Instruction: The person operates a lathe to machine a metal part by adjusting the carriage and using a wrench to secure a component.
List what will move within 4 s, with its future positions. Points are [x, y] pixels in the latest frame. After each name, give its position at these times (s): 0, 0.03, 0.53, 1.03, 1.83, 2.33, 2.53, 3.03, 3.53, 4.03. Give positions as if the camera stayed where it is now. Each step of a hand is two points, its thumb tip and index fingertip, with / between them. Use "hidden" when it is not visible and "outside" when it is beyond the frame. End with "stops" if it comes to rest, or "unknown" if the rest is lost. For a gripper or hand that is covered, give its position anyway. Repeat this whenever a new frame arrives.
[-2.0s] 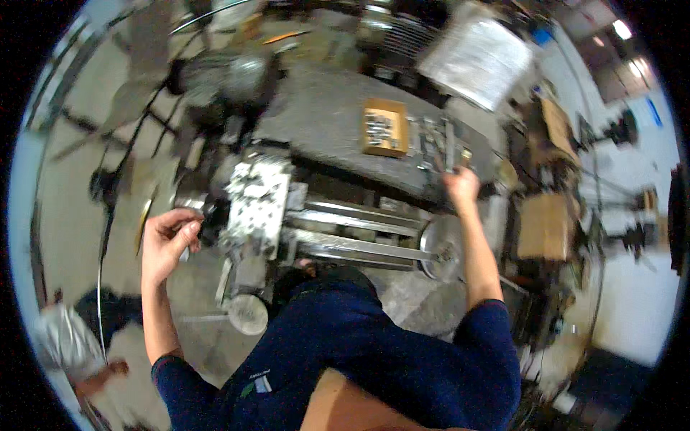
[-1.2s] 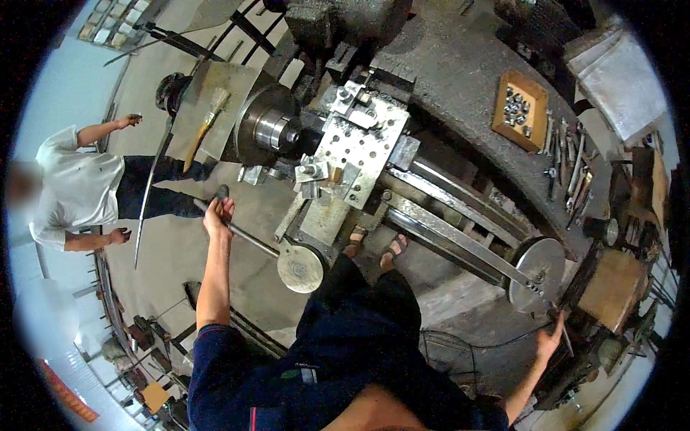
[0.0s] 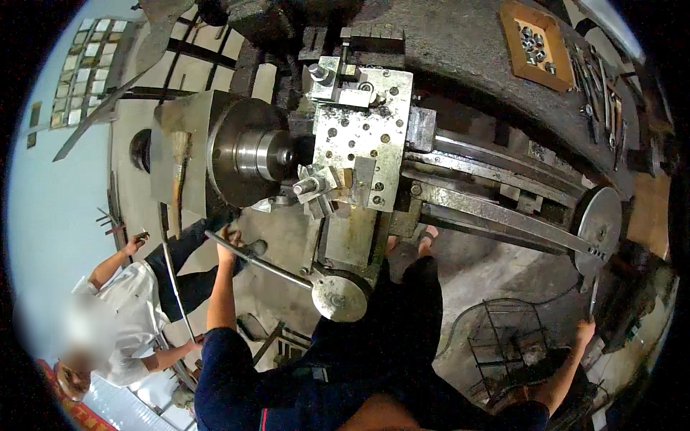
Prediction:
carriage feed lever with large disc: [594, 296] [593, 297] [578, 309] [570, 314] [565, 316] stops
lathe carriage with perforated tool plate: [361, 140] [361, 140] [357, 138] [351, 138] [347, 134] stops
right hand: [582, 316]/[587, 313] [581, 319]/[586, 317] [559, 341]/[562, 341] [549, 348]/[551, 350] [542, 351]/[543, 349] [541, 352]/[541, 349] [540, 352]/[540, 350] stops

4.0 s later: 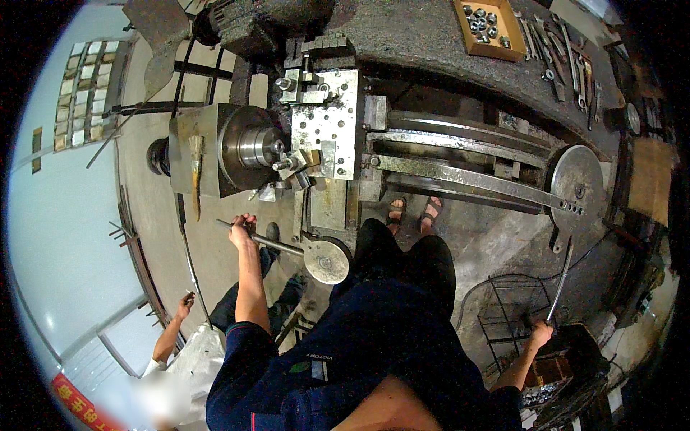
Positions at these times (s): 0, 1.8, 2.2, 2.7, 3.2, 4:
cross-slide lever with round hub: [279, 246] [308, 239] [308, 239] [295, 235] [271, 241] [271, 241]
carriage feed lever with large disc: [561, 288] [618, 243] stops
long steel collet lever: [188, 255] [188, 255] [188, 255] [188, 255] [193, 248] [202, 252]
small machined metal part: [276, 145] hidden hidden hidden [307, 119] hidden
left hand: [241, 218]/[240, 214] [264, 194]/[252, 188] [268, 192]/[262, 191] [258, 216]/[250, 213] [200, 284]/[198, 282] [205, 285]/[212, 279]
right hand: [540, 324]/[538, 322] [523, 299]/[526, 301] [514, 285]/[513, 284] [574, 219]/[573, 207] [276, 153]/[272, 143] [277, 154]/[279, 140]

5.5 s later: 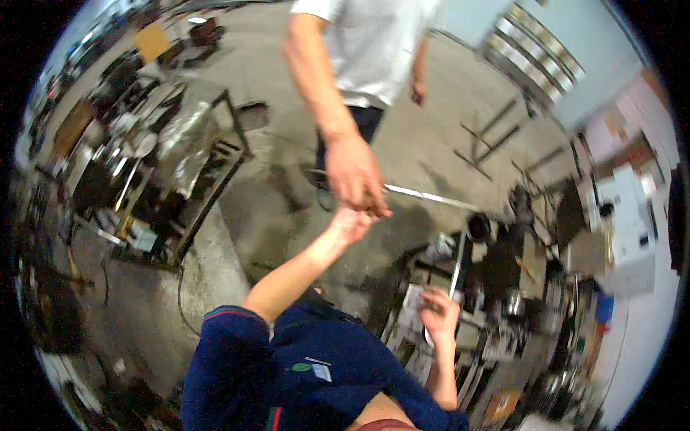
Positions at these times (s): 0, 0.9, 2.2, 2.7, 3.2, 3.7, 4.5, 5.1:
small steel wrench: hidden hidden [467, 427] outside [421, 312] [368, 169] [277, 95] [278, 83]
left hand: [366, 193]/[377, 193] [347, 198]/[359, 189] [434, 311]/[431, 303] [391, 298]/[390, 291] [328, 222]/[338, 215] [247, 169]/[251, 165] [198, 125]/[202, 123] [205, 118]/[208, 118]
right hand: [421, 310]/[423, 293] [387, 283]/[384, 270] [460, 427]/[464, 427] [469, 430]/outside [416, 315]/[419, 302] [365, 175]/[360, 159] [275, 100]/[274, 94] [276, 88]/[274, 83]

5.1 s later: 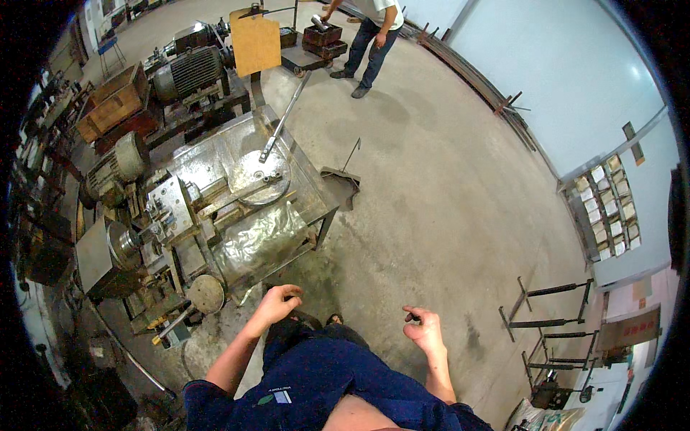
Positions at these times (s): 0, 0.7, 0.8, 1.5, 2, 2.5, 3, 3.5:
small steel wrench: [412, 317] [417, 336] [411, 347] [417, 409] [420, 425] outside outside outside
left hand: [298, 302]/[300, 293] [305, 307]/[308, 298] [309, 310]/[313, 302] [337, 367]/[342, 357] [346, 383]/[352, 374] [370, 400]/[374, 393] outside outside
right hand: [408, 326]/[406, 308] [409, 344]/[411, 327] [404, 355]/[406, 339] [412, 415]/[415, 402] [420, 429]/[423, 417] outside outside outside

